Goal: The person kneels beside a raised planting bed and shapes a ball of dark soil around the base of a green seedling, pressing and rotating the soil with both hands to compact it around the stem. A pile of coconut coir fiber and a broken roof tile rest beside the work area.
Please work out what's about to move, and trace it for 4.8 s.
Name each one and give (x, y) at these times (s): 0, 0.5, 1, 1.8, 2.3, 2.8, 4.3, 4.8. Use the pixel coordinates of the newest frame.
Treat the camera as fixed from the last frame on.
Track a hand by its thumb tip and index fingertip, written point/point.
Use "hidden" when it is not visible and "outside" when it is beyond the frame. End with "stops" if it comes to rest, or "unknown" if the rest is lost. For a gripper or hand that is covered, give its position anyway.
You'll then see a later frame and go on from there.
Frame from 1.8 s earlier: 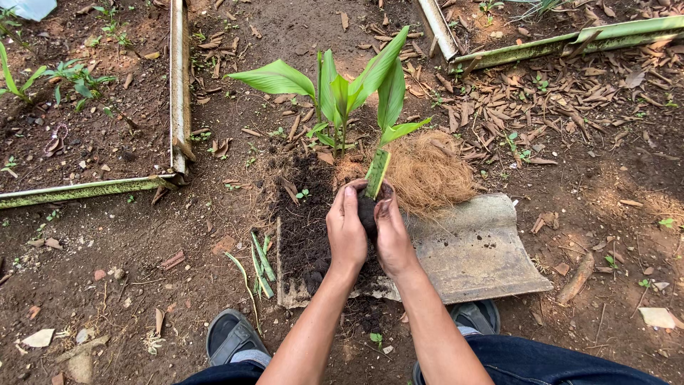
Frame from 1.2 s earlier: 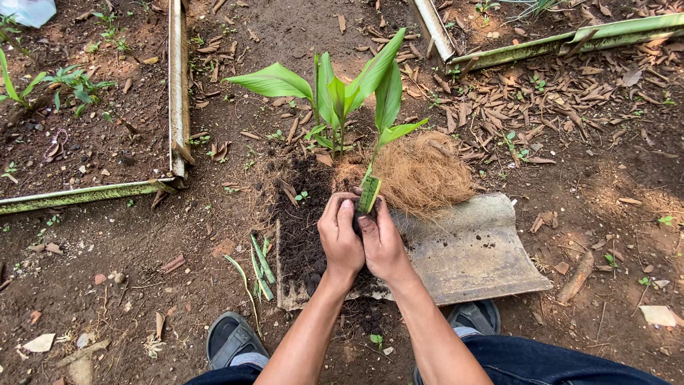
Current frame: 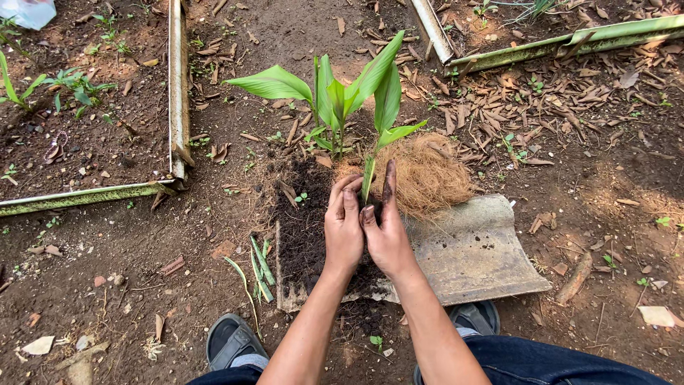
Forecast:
left hand: (349, 189)/(364, 181) (344, 195)/(356, 198) (354, 191)/(357, 181) (345, 195)/(358, 192) (357, 196)/(365, 196) (348, 187)/(359, 181) (328, 182)/(348, 177) (352, 196)/(361, 199)
right hand: (364, 204)/(390, 165) (351, 212)/(348, 194) (403, 190)/(361, 181) (356, 212)/(361, 182) (370, 204)/(364, 185) (403, 191)/(378, 174) (392, 197)/(366, 181) (368, 204)/(372, 179)

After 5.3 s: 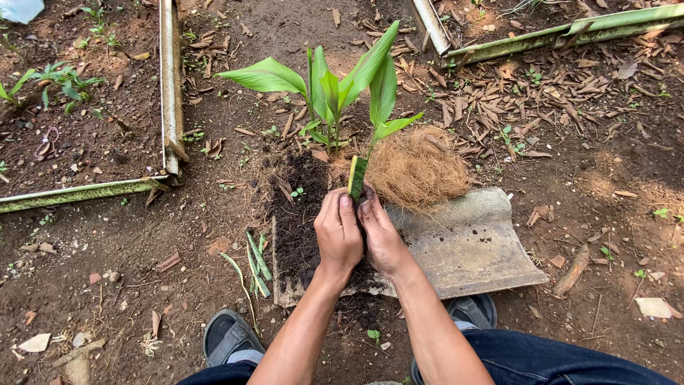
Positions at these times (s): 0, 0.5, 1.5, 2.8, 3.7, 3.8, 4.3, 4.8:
dark soil ball with green leaf cutting: (358, 207) (358, 207) (363, 196) (360, 210) (369, 210) (367, 212) (374, 214) (373, 201)
left hand: (346, 196)/(355, 194) (350, 198)/(352, 187) (340, 181)/(355, 168) (350, 198)/(356, 197) (360, 192)/(373, 186) (356, 193)/(367, 186) (363, 201)/(374, 194) (357, 186)/(367, 171)
right hand: (366, 202)/(354, 183) (365, 199)/(346, 195) (408, 186)/(369, 170) (365, 206)/(354, 184) (376, 199)/(360, 186) (391, 201)/(352, 191) (392, 203)/(366, 198) (404, 191)/(372, 179)

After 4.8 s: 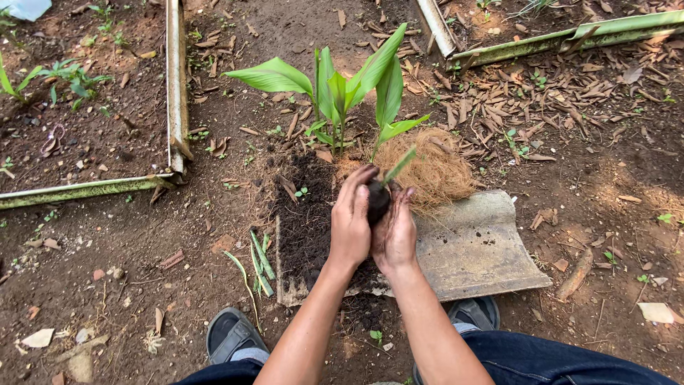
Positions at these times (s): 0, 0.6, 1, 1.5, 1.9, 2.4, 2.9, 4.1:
dark soil ball with green leaf cutting: (377, 201) (377, 212) (371, 215) (364, 210) (363, 212) (365, 215) (363, 223) (386, 213)
left hand: (362, 186)/(372, 172) (365, 199)/(373, 196) (356, 199)/(367, 197) (356, 194)/(368, 195) (353, 197)/(363, 194) (361, 183)/(364, 186) (361, 193)/(372, 195) (368, 187)/(379, 184)
right hand: (408, 192)/(377, 179) (399, 195)/(373, 177) (385, 195)/(360, 184) (373, 198)/(365, 181) (374, 203)/(364, 184) (407, 185)/(368, 177) (376, 222)/(367, 184) (436, 184)/(385, 182)

